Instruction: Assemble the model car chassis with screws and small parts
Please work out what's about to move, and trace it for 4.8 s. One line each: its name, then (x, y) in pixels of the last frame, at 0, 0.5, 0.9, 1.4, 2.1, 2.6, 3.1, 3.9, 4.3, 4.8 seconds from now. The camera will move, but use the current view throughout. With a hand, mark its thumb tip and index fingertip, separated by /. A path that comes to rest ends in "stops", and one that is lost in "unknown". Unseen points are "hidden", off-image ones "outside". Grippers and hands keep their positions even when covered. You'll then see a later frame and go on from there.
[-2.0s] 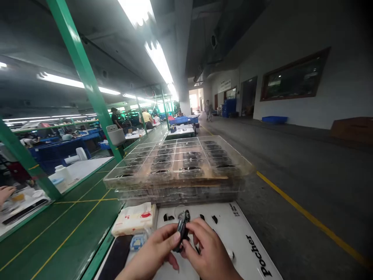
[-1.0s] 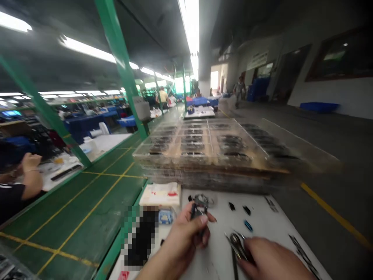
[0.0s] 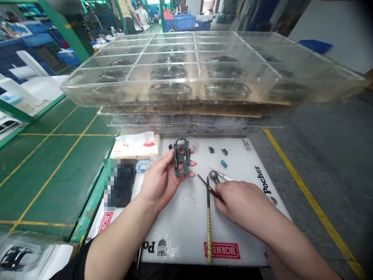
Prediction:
dark gray model car body: (182, 157) (183, 161) (182, 158) (184, 164) (184, 165) (186, 166) (186, 165) (189, 171) (189, 164) (191, 169)
small file with dark red handle: (216, 194) (214, 166) (214, 159) (214, 161) (208, 162) (211, 162) (211, 161) (220, 159) stops
left hand: (175, 150)/(186, 148) (180, 158)/(183, 156) (178, 151)/(181, 154) (181, 165)/(184, 160) (181, 164)/(187, 149) (182, 163)/(191, 150) (182, 166)/(193, 151) (185, 166)/(199, 158) (188, 165)/(194, 149) (187, 166)/(199, 154)
right hand: (220, 194)/(222, 202) (215, 173)/(206, 163) (216, 170)/(212, 167) (214, 171)/(211, 168) (213, 173)/(207, 169) (214, 174)/(207, 168) (215, 174)/(208, 168) (218, 175)/(212, 171) stops

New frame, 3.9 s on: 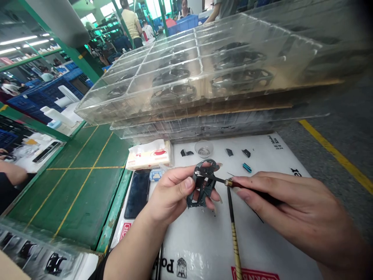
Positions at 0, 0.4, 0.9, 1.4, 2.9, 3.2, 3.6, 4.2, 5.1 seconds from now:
dark gray model car body: (202, 184) (203, 174) (204, 181) (203, 172) (206, 178) stops
left hand: (196, 179)/(214, 167) (200, 178)/(207, 156) (199, 179)/(213, 162) (199, 181)/(203, 156) (201, 181)/(208, 157) (200, 181)/(206, 158) (200, 182)/(207, 158) (202, 181)/(211, 160) (203, 182)/(211, 159)

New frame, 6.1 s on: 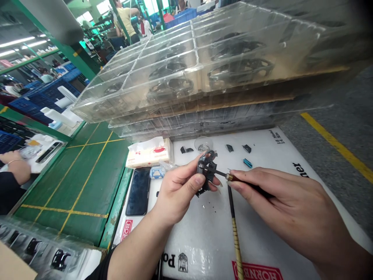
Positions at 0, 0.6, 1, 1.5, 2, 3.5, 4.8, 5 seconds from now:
dark gray model car body: (206, 172) (205, 172) (206, 171) (200, 171) (199, 177) (195, 164) (198, 168) (199, 169)
small file with dark red handle: (236, 179) (236, 178) (237, 178) (235, 175) (233, 176) (227, 178) (227, 183) (228, 183)
left hand: (203, 177)/(209, 155) (203, 175)/(211, 156) (204, 175)/(211, 156) (193, 166)/(208, 154) (192, 166)/(215, 160) (201, 179)/(190, 147) (204, 186)/(189, 159) (205, 191)/(190, 160)
right hand: (238, 179)/(228, 177) (237, 178)/(229, 176) (236, 177)/(228, 174) (237, 178)/(226, 170) (238, 179)/(226, 172) (233, 184)/(218, 171) (235, 186)/(217, 176) (236, 186)/(218, 176)

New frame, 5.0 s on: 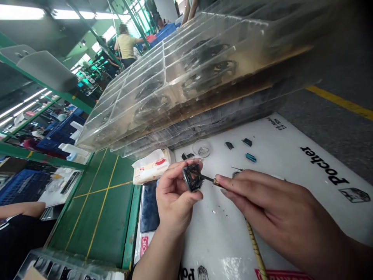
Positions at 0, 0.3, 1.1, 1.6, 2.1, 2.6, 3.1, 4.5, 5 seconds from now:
left hand: (202, 199)/(182, 170) (202, 200)/(183, 169) (208, 197)/(188, 166) (205, 205)/(187, 168) (208, 201)/(188, 168) (206, 205)/(188, 169) (200, 202)/(184, 166) (198, 193)/(185, 165) (198, 195)/(184, 166)

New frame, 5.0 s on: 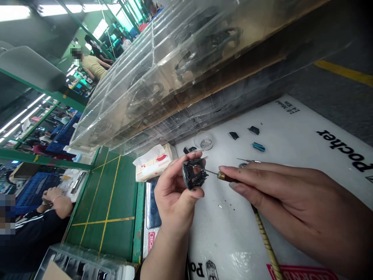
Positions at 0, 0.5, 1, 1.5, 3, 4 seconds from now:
dark gray model car body: (194, 173) (175, 176) (200, 175) (225, 200) (221, 208) (223, 209)
small file with dark red handle: (229, 178) (243, 169) (252, 187) (256, 220) hidden hidden
left hand: (201, 193)/(184, 161) (163, 168)/(168, 163) (197, 165)/(200, 156) (231, 191)/(222, 179) (220, 183)/(216, 185) (221, 185)/(215, 186)
right hand: (240, 182)/(217, 171) (245, 169)/(233, 159) (251, 189)/(263, 193) (222, 180)/(243, 193) (224, 204)/(231, 195) (226, 209)/(235, 216)

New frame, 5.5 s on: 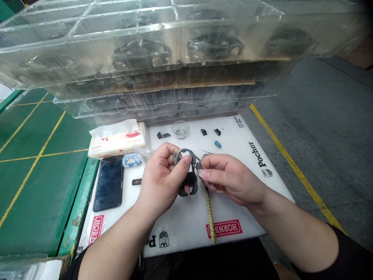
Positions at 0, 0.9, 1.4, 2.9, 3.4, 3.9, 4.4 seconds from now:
dark gray model car body: (186, 173) (187, 175) (188, 178) (201, 162) (204, 167) (202, 169) (202, 165)
left hand: (197, 153)/(180, 162) (194, 151)/(181, 162) (196, 152)/(185, 164) (201, 170)/(187, 163) (202, 159)/(193, 158) stops
right hand: (196, 173)/(208, 181) (196, 169)/(205, 181) (195, 171)/(201, 182) (211, 169)/(211, 168) (213, 142)/(213, 156) (210, 143)/(212, 157) (213, 142)/(213, 153)

